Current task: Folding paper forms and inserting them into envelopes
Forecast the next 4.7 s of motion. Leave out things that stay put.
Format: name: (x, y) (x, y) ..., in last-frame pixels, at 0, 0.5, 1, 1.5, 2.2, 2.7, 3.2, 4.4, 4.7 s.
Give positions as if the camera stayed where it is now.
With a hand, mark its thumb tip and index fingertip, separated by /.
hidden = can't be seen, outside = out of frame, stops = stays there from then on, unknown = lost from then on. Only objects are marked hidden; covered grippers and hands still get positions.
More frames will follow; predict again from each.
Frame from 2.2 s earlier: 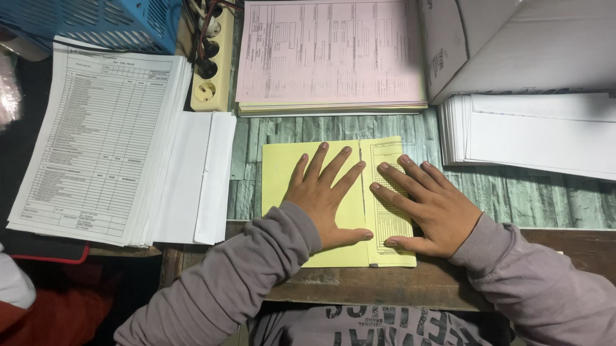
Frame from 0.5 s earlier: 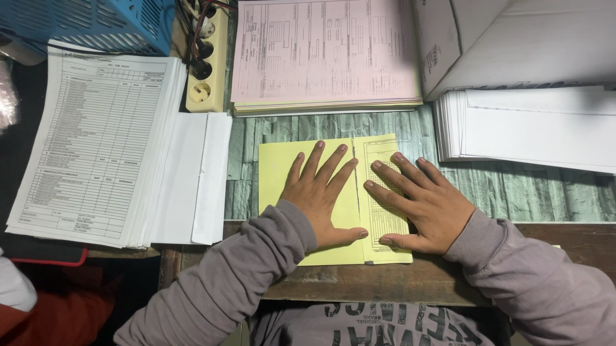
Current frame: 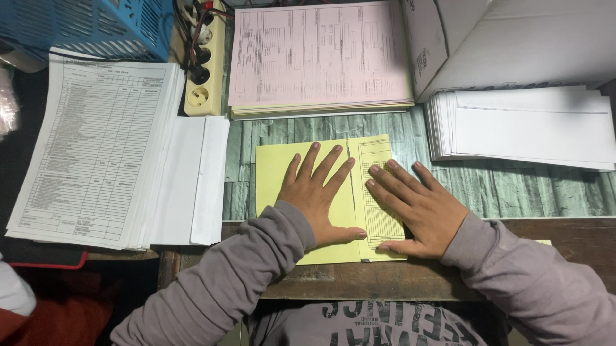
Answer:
yellow paper form: (330, 200) (329, 199) (330, 201) (331, 201) (342, 186) (360, 172) (360, 188) (335, 190) (335, 191)
left hand: (366, 237)/(353, 160) (365, 234)/(354, 158) (365, 235)/(354, 159) (367, 236)/(356, 160) (352, 191)/(316, 114) (190, 162)/(242, 117) (357, 233)/(361, 182) (345, 205)/(341, 153) (350, 235)/(344, 159)
right hand: (376, 251)/(365, 182) (393, 284)/(392, 211) (376, 239)/(383, 173) (430, 269)/(408, 237) (389, 186)/(390, 147) (417, 189)/(422, 189) (418, 182)/(413, 193) (371, 212)/(368, 176) (369, 232)/(364, 177)

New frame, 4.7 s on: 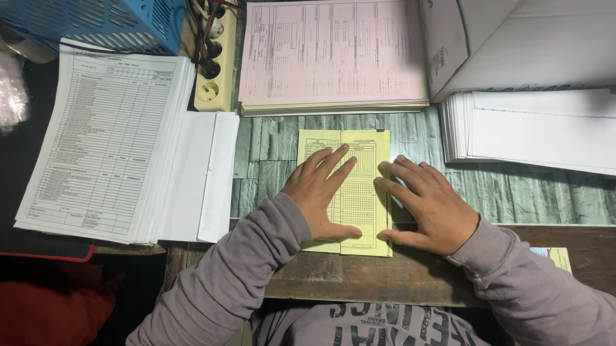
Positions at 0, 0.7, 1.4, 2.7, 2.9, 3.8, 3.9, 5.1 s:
yellow paper form: (345, 192) (346, 190) (362, 166) (367, 184) stops
left hand: (359, 238)/(354, 160) (358, 259)/(356, 152) (284, 136)/(332, 138) (343, 184)/(355, 173) (359, 200)/(363, 164) (370, 217)/(366, 153) (370, 217)/(366, 155) (375, 224)/(373, 155)
right hand: (378, 235)/(375, 179) (375, 177)/(395, 107) (404, 177)/(407, 171) (376, 213)/(368, 170) (381, 211)/(373, 173) (389, 221)/(380, 153) (389, 223)/(380, 152) (395, 241)/(378, 155)

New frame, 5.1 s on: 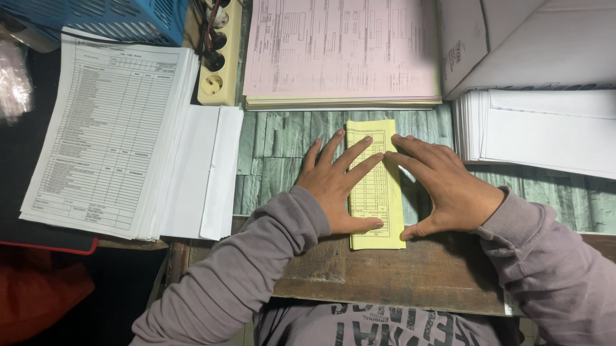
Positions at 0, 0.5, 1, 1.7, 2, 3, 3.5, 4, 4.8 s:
yellow paper form: (375, 185) (375, 185) (376, 187) (376, 189) (375, 190) (371, 198) (379, 200) (383, 195) (383, 194)
white envelope: (556, 130) (556, 130) (556, 130) (556, 130) (556, 130) (556, 130) (556, 130) (556, 130) (569, 128)
left hand: (380, 226)/(381, 155) (381, 226)/(380, 155) (382, 228)/(380, 155) (384, 227)/(382, 155) (382, 227)/(381, 155) (329, 228)/(357, 181) (337, 284)/(356, 255) (381, 188)/(398, 154) (384, 190)/(392, 171)
right hand: (400, 244)/(386, 155) (400, 245)/(386, 158) (400, 244)/(386, 159) (399, 242)/(382, 157) (392, 242)/(384, 153) (386, 237)/(382, 159) (391, 233)/(385, 157) (544, 170)/(574, 147) (580, 154)/(580, 145)

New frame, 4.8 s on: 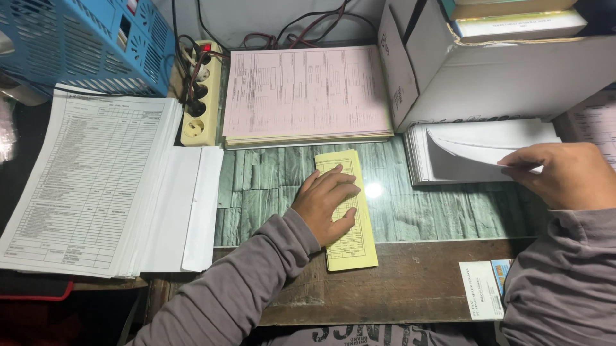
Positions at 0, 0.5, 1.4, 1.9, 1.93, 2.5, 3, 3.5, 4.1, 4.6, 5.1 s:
yellow paper form: (346, 210) (346, 210) (364, 232) (364, 232) (364, 232) (364, 232) (364, 232) (364, 232) (364, 232) (364, 232) (361, 208)
white envelope: (496, 150) (473, 154) (325, 178) (348, 160) (354, 157) (354, 170) (324, 185) (318, 180) (329, 172) (336, 170) (312, 159)
left hand: (352, 211)/(357, 194) (355, 214)/(354, 193) (332, 191)/(322, 163) (295, 161)/(300, 151) (294, 161)/(296, 157) (312, 169)/(336, 155) (304, 169)/(290, 157) (315, 153)/(311, 143) (322, 169)/(301, 130) (332, 199)/(293, 122) (306, 178)/(267, 117)
right hand: (506, 170)/(505, 163) (494, 183)/(509, 180) (345, 181)/(332, 120) (371, 162)/(360, 136) (374, 160)/(365, 135) (373, 175)/(358, 144) (341, 185)/(343, 151) (341, 189)/(338, 157) (332, 181)/(337, 161) (327, 182)/(335, 165) (346, 193)/(329, 173)

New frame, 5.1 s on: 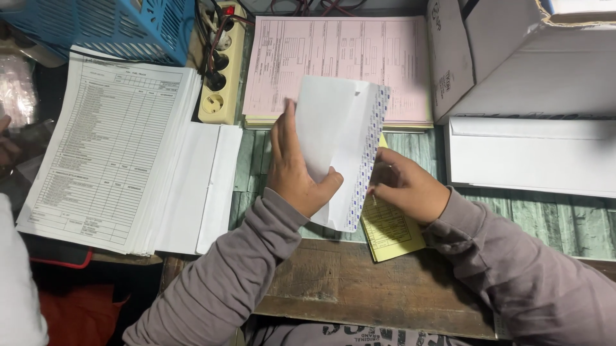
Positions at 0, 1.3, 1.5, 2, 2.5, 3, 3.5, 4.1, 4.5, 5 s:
yellow paper form: (387, 211) (411, 186) (429, 160) (389, 158) (412, 133) (402, 137) (394, 141) (378, 154) (381, 155) (380, 160)
white envelope: (338, 154) (329, 150) (323, 148) (323, 152) (320, 141) (319, 141) (316, 139) (314, 143) (318, 144) (319, 147)
left hand: (329, 174)/(291, 103) (330, 170)/(277, 100) (327, 165)/(272, 104) (334, 174)/(275, 103) (333, 167)/(273, 103) (335, 163)/(272, 106) (333, 166)/(270, 104) (340, 165)/(273, 105) stops
right hand: (372, 193)/(354, 168) (403, 192)/(398, 122) (431, 164)/(421, 128) (387, 168)/(375, 143) (406, 142)/(426, 96) (394, 151)/(471, 90) (390, 155)/(449, 121) (375, 162)/(382, 121) (376, 166)/(394, 101) (378, 164)/(393, 108)

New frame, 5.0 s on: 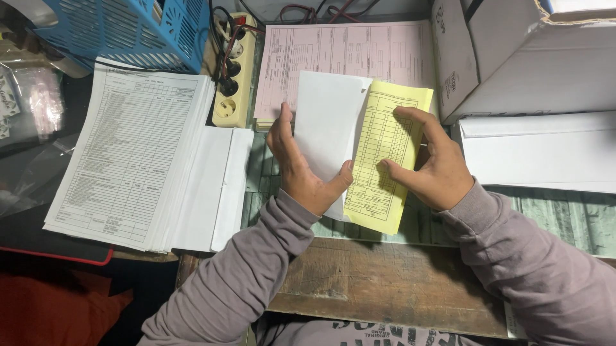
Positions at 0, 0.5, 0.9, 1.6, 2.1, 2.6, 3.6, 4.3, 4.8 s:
white envelope: (328, 144) (331, 144) (344, 148) (348, 152) (365, 166) (356, 155) (294, 163) (228, 184) (222, 182)
left hand: (351, 164)/(285, 104) (357, 164)/(289, 104) (338, 155)/(294, 114) (336, 152)/(330, 128) (360, 168)/(354, 142) (341, 154)/(330, 134) (310, 198)/(283, 132) (252, 215)/(221, 179) (248, 209)/(213, 181)
right hand: (386, 160)/(399, 105) (390, 156)/(392, 108) (400, 151)/(400, 95) (401, 150)/(411, 105) (378, 164)/(375, 139) (416, 130)/(407, 133) (361, 209)/(340, 163) (361, 205)/(342, 163) (359, 208)/(340, 172)

